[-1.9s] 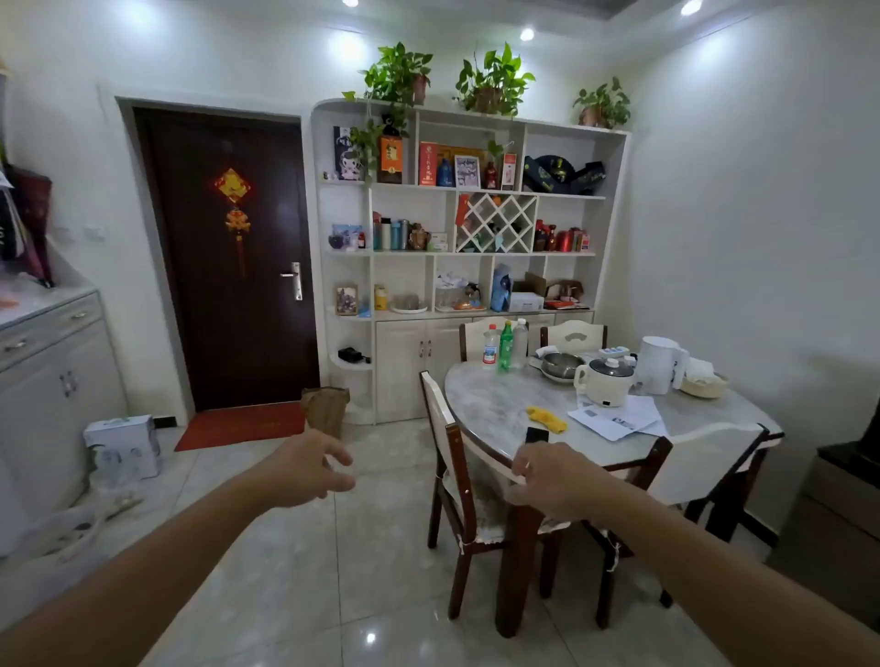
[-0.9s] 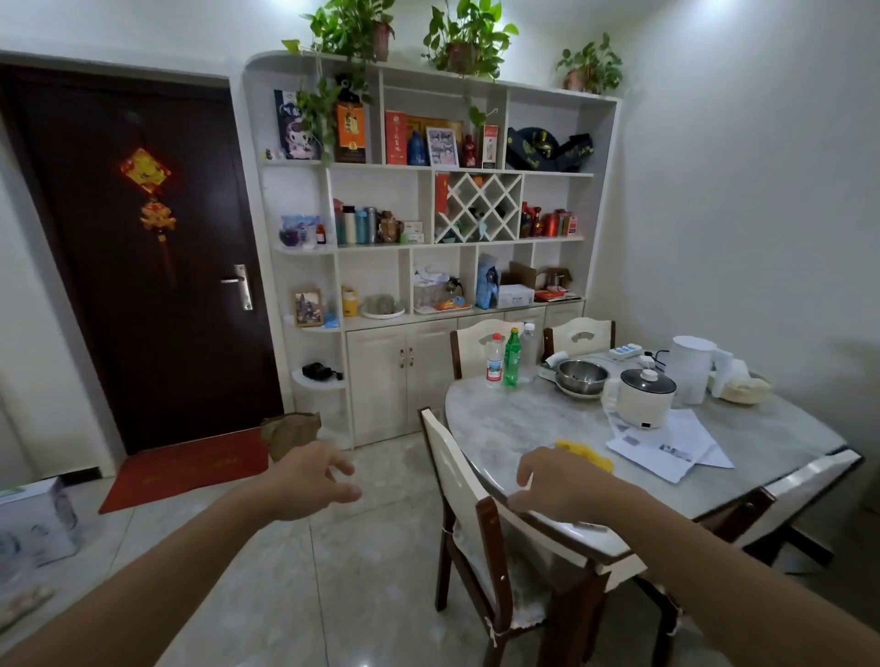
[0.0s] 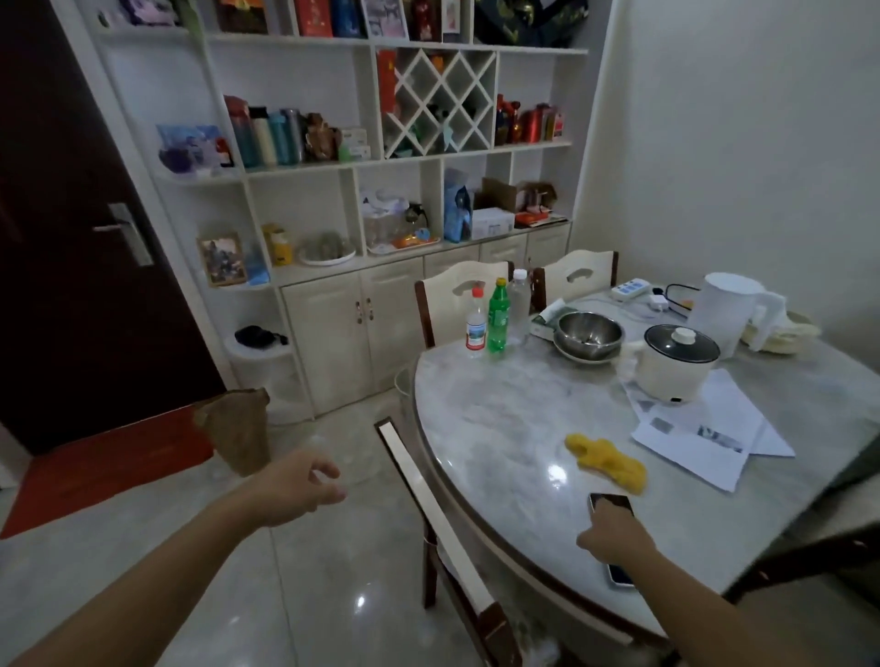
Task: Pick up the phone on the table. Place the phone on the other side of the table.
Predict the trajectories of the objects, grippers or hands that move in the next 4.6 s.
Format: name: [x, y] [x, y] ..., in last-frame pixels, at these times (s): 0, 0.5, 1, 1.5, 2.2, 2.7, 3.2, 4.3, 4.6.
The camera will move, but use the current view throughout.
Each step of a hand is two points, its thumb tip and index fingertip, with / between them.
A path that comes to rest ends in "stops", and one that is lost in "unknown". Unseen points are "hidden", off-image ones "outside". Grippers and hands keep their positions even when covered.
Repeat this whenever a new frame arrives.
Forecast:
black smartphone: [616, 539] [612, 533] [622, 543] [595, 526] [470, 335] [436, 260] [450, 228] [491, 223] [512, 228]
left hand: [347, 491]/[338, 478] [336, 396]/[333, 393] [382, 357]/[381, 358] [414, 352]/[415, 351] [390, 288]/[377, 286] [387, 244]/[387, 245] [410, 221]/[412, 222] [467, 209]/[471, 211] [493, 213]/[497, 216]
right hand: [587, 542]/[597, 532] [570, 519]/[612, 527] [590, 514]/[626, 511] [552, 488]/[597, 494] [431, 314]/[463, 307] [403, 246]/[425, 236] [423, 214]/[442, 207] [466, 206]/[486, 203] [489, 211]/[509, 207]

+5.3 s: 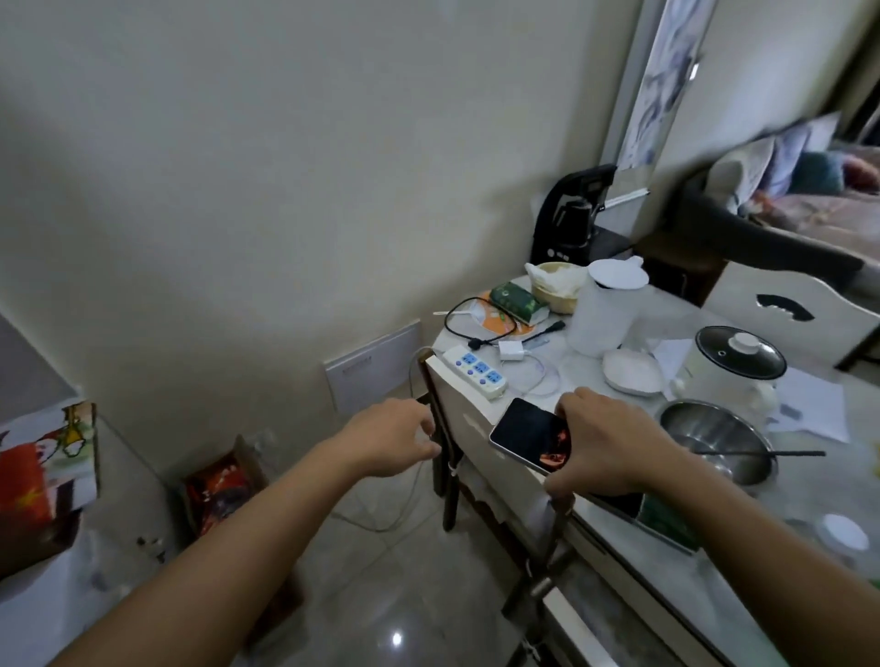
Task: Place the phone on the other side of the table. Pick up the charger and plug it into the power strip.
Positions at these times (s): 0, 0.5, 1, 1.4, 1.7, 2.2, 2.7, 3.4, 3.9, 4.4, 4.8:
black smartphone: [557, 450] [594, 390] [581, 384] [584, 390] [586, 408] stops
white charger plug: [512, 351] [512, 351] [512, 351] [512, 351] [512, 351] [512, 351] [509, 350] [516, 358] [492, 347] [466, 335] [465, 336]
white charging cable: [532, 378] [532, 378] [532, 378] [532, 378] [532, 378] [532, 378] [532, 378] [529, 379] [519, 349] stops
left hand: [443, 445]/[434, 432] [488, 367]/[482, 363] [484, 339]/[484, 335] [504, 350]/[505, 348] [527, 359]/[526, 359] [515, 347]/[515, 347] [506, 336]/[502, 333] [520, 353]/[513, 344] [485, 329]/[474, 329] [472, 333]/[461, 329] [472, 333]/[462, 327]
right hand: [543, 484]/[560, 431] [578, 396]/[601, 374] [554, 373]/[592, 369] [562, 373]/[593, 382] [567, 386]/[600, 399] [565, 391]/[593, 402] [579, 391]/[600, 398] [541, 391]/[558, 391] [481, 387]/[506, 367] stops

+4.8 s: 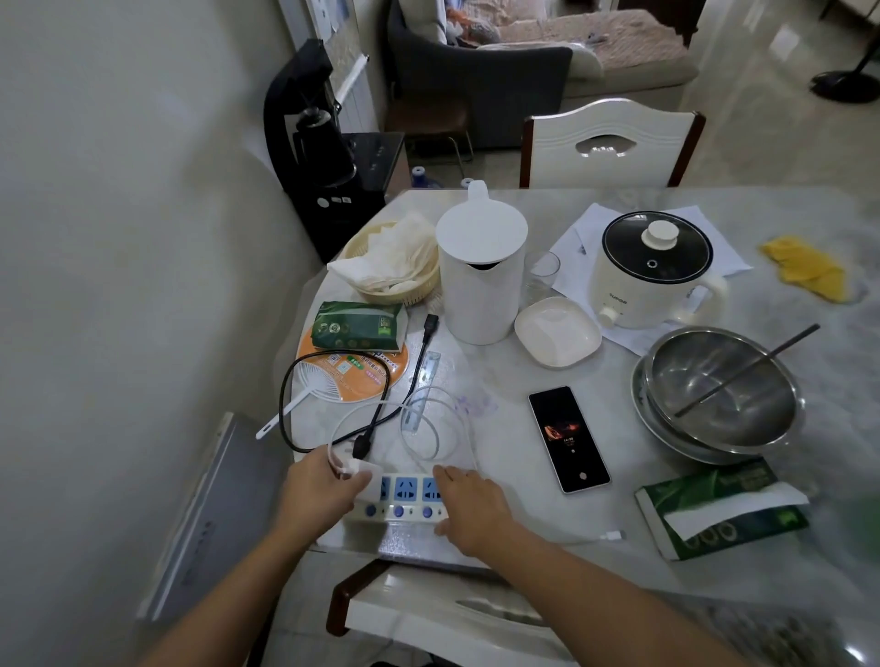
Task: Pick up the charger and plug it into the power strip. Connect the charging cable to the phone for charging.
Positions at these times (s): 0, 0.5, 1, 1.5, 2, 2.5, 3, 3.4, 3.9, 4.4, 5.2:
black smartphone: [569, 439] [569, 439] [569, 439] [569, 439] [569, 439] [569, 439] [565, 437] [566, 433] [550, 436] stops
white charger plug: [352, 472] [364, 476] [370, 474] stops
white charging cable: [426, 424] [431, 426] [436, 427] [436, 427] [436, 427] [438, 432] [437, 437] stops
left hand: [366, 474]/[343, 479] [380, 486]/[368, 496] [389, 480]/[377, 488] [387, 493]/[352, 512] [574, 541]/[555, 548] [552, 508]/[572, 516] [545, 503]/[548, 501] [543, 511]/[552, 508] [541, 504]/[553, 503] [534, 506]/[543, 503] [536, 508]/[545, 501]
right hand: [438, 523]/[439, 464] [437, 523]/[440, 465] [437, 523]/[439, 467] [462, 514]/[464, 462] [613, 537]/[592, 519] [572, 505]/[559, 487] [560, 462]/[598, 443] [581, 435]/[580, 454] [565, 448]/[555, 448] stops

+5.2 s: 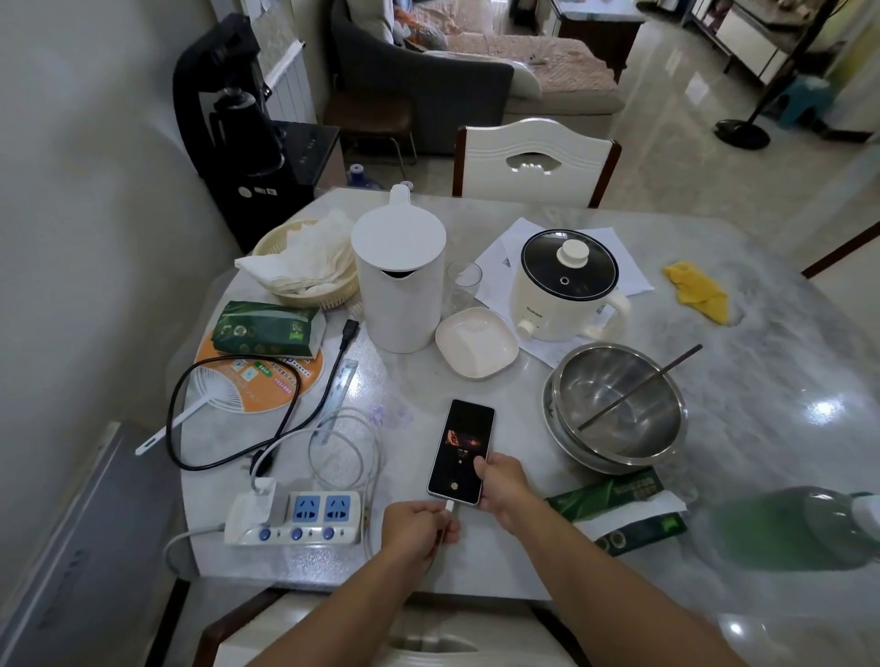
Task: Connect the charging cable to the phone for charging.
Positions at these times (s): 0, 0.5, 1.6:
left hand: [442, 524]/[451, 517] [448, 526]/[454, 519] [245, 549]/[233, 581]
right hand: [476, 462]/[465, 461] [482, 469]/[471, 472] [457, 478]/[476, 485]

